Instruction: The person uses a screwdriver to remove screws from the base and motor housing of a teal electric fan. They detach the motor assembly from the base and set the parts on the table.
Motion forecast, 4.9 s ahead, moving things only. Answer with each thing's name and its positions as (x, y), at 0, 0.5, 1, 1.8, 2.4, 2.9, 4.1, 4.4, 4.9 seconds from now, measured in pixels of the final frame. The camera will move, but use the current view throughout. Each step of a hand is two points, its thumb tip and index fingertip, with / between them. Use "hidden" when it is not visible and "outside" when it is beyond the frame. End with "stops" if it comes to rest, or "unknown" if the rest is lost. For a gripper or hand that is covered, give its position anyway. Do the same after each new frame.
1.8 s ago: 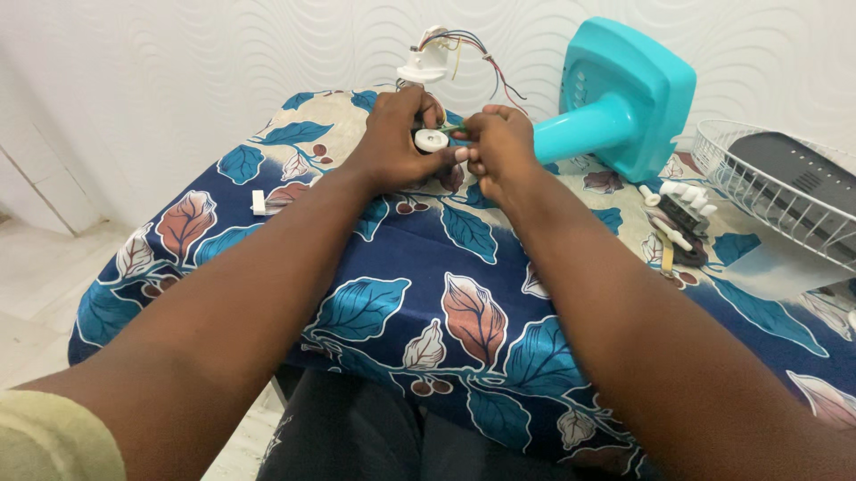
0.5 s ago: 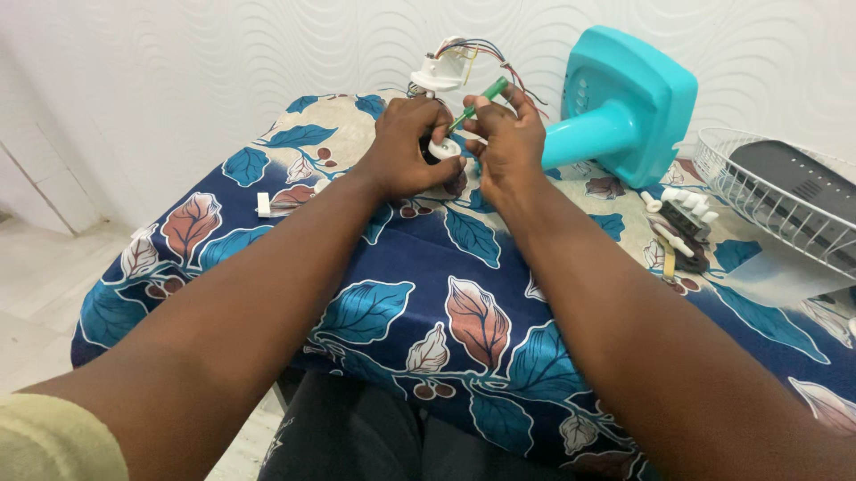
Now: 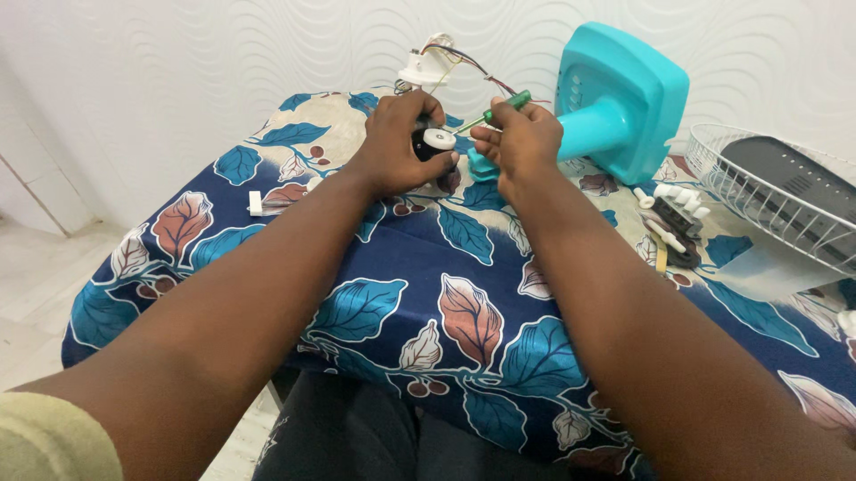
green screwdriver: (495, 112) (490, 130) (487, 113) (490, 105) (484, 136) (481, 146) (496, 90) (489, 87) (478, 82)
right hand: (498, 102)/(500, 109) (506, 122)/(517, 109) (486, 104)/(501, 85) (472, 100)/(493, 94) (475, 139)/(474, 133) (459, 148)/(451, 138) (481, 91)/(479, 101) (472, 89)/(467, 98) (459, 90)/(458, 95)

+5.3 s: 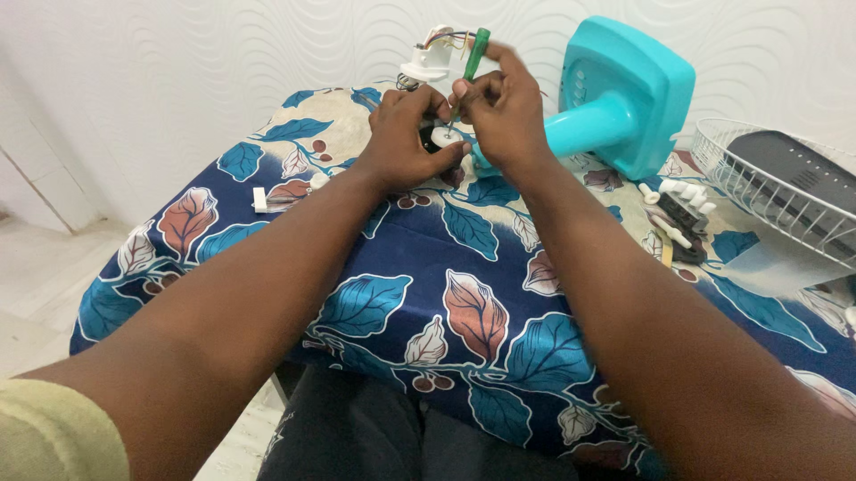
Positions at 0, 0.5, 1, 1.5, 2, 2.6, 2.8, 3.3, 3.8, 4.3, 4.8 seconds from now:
green screwdriver: (469, 71) (471, 72) (469, 66) (464, 68) (467, 72) (471, 73) (477, 73) (492, 111) (484, 134) (476, 138) (476, 142)
right hand: (456, 84)/(473, 48) (454, 71)/(478, 22) (459, 72)/(483, 20) (445, 78)/(473, 21) (462, 73)/(476, 20) (467, 72)/(493, 33) (473, 67)/(497, 33) (486, 107)/(494, 100) (472, 144)/(477, 129) (469, 147)/(469, 135) (471, 146)/(470, 136)

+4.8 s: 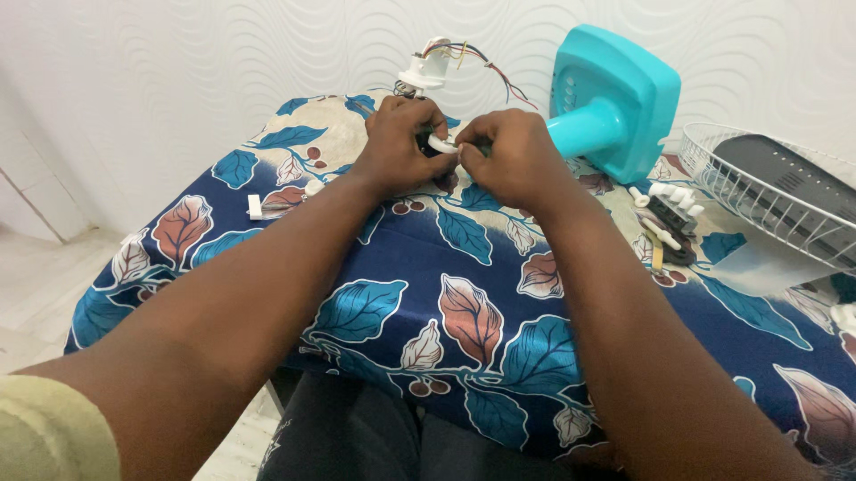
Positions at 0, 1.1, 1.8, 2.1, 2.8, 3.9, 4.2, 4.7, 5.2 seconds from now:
green screwdriver: (468, 147) hidden hidden hidden hidden hidden hidden hidden (459, 163)
left hand: (454, 157)/(439, 136) (454, 163)/(448, 132) (441, 151)/(445, 141) (440, 143)/(445, 138) (437, 138)/(443, 134) (449, 154)/(444, 138) (454, 158)/(445, 139) (446, 164)/(446, 140) (449, 164)/(442, 141)
right hand: (463, 151)/(463, 141) (458, 144)/(453, 138) (427, 154)/(433, 152) (423, 162)/(429, 161) (405, 202)/(420, 164) (441, 154)/(439, 151) (444, 165)/(437, 164) (434, 178)/(435, 171) (441, 170)/(441, 165)

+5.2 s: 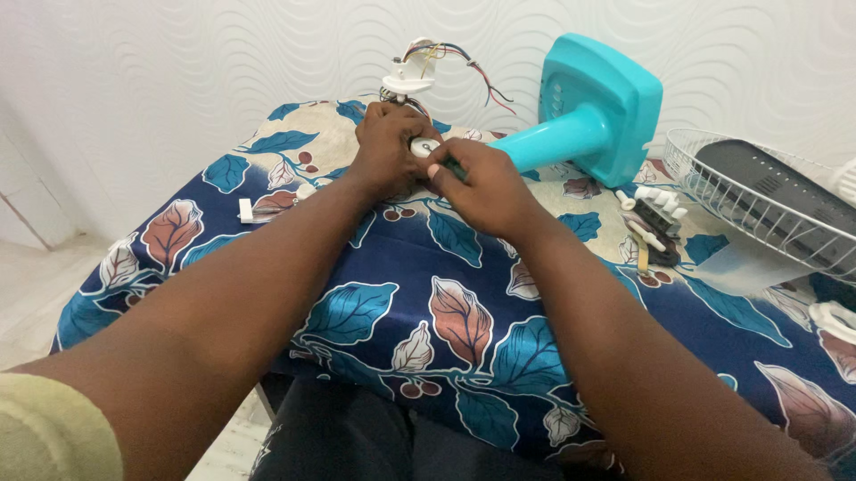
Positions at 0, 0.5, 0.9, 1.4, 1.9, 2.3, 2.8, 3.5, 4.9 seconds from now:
green screwdriver: (452, 167) (464, 74) (452, 86) (447, 83) (442, 81) (444, 82) (447, 82) (445, 84) (435, 87)
right hand: (434, 174)/(434, 168) (452, 76)/(455, 92) (438, 88)/(442, 102) (431, 86)/(444, 100) (421, 90)/(443, 100) (418, 89)/(454, 104) (424, 92)/(454, 99) (422, 102)/(461, 35) (423, 76)/(429, 39)

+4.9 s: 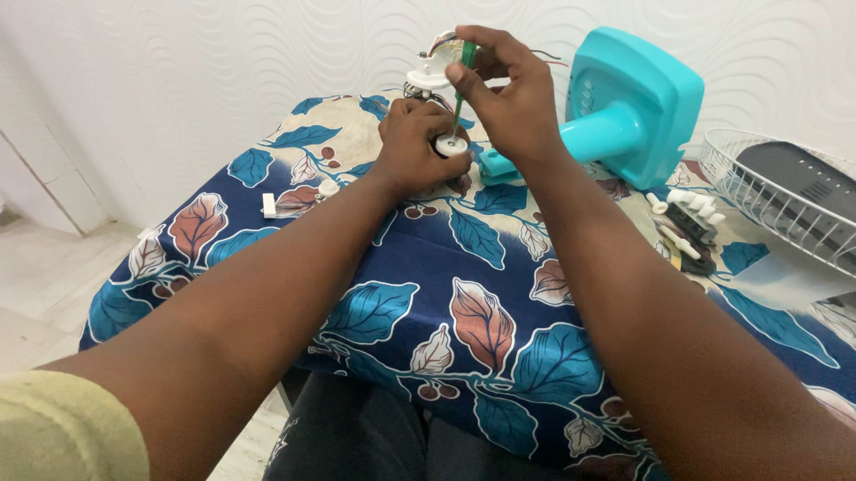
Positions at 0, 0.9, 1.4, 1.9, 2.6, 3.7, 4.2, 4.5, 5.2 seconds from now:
green screwdriver: (463, 83) (478, 86) (496, 143) (480, 139) hidden (476, 138) (459, 138) (459, 136) (491, 130)
fan motor assembly with white bracket and wires: (436, 116) (436, 114) (440, 117) (440, 116) (438, 117) (412, 114) (389, 100) (397, 106) (444, 121)
left hand: (467, 163)/(460, 138) (472, 167)/(464, 136) (476, 161)/(466, 139) (474, 157)/(463, 138) (466, 169)/(465, 142) (452, 107)/(434, 110) (366, 43)/(387, 75) (385, 52)/(397, 85) (481, 151)/(466, 128)
right hand: (451, 72)/(459, 33) (471, 74)/(477, 51) (487, 139)/(492, 143) (481, 148)/(478, 142) (464, 185)/(472, 143) (471, 141)/(477, 133) (448, 141)/(449, 127) (450, 139)/(455, 127) (498, 127)/(499, 127)

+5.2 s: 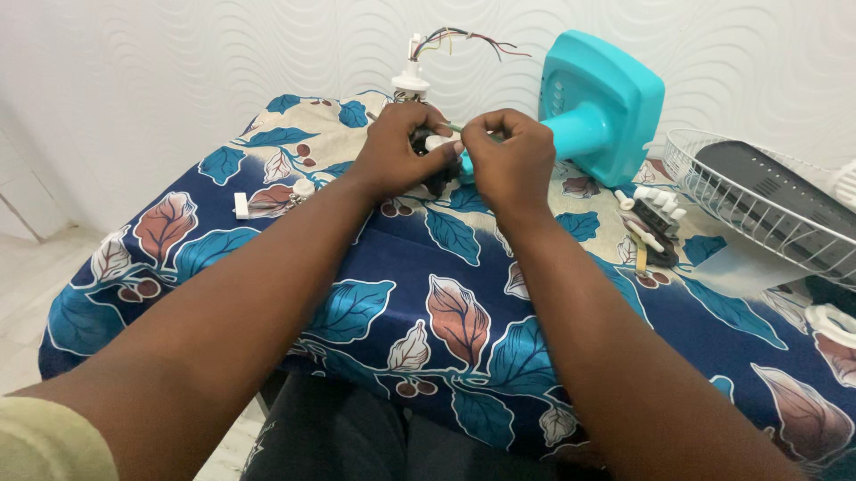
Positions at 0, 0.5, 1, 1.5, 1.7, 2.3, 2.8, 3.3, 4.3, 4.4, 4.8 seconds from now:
green screwdriver: (465, 131) (475, 145) (476, 146) (472, 153) (460, 150) (476, 154) (478, 159) (475, 159) (505, 101) (511, 89) (482, 74)
fan motor assembly with white bracket and wires: (420, 122) (424, 125) (425, 122) (426, 121) (435, 120) (436, 125) (437, 127) (432, 127) stops
left hand: (456, 151)/(442, 130) (445, 155)/(449, 143) (460, 171)/(447, 146) (456, 167)/(449, 145) (460, 171)/(456, 143) (460, 176)/(453, 152) (461, 177)/(454, 156) (458, 179)/(453, 155) (466, 168)/(451, 148) (467, 167)/(450, 147) (467, 163)/(450, 141)
right hand: (472, 128)/(473, 128) (486, 133)/(485, 143) (478, 139)/(480, 149) (467, 159)/(461, 154) (455, 156)/(452, 146) (482, 157)/(477, 156) (482, 162)/(478, 161) (480, 163)/(476, 165) (508, 114)/(504, 98) (508, 86)/(512, 98) (478, 73)/(479, 75)

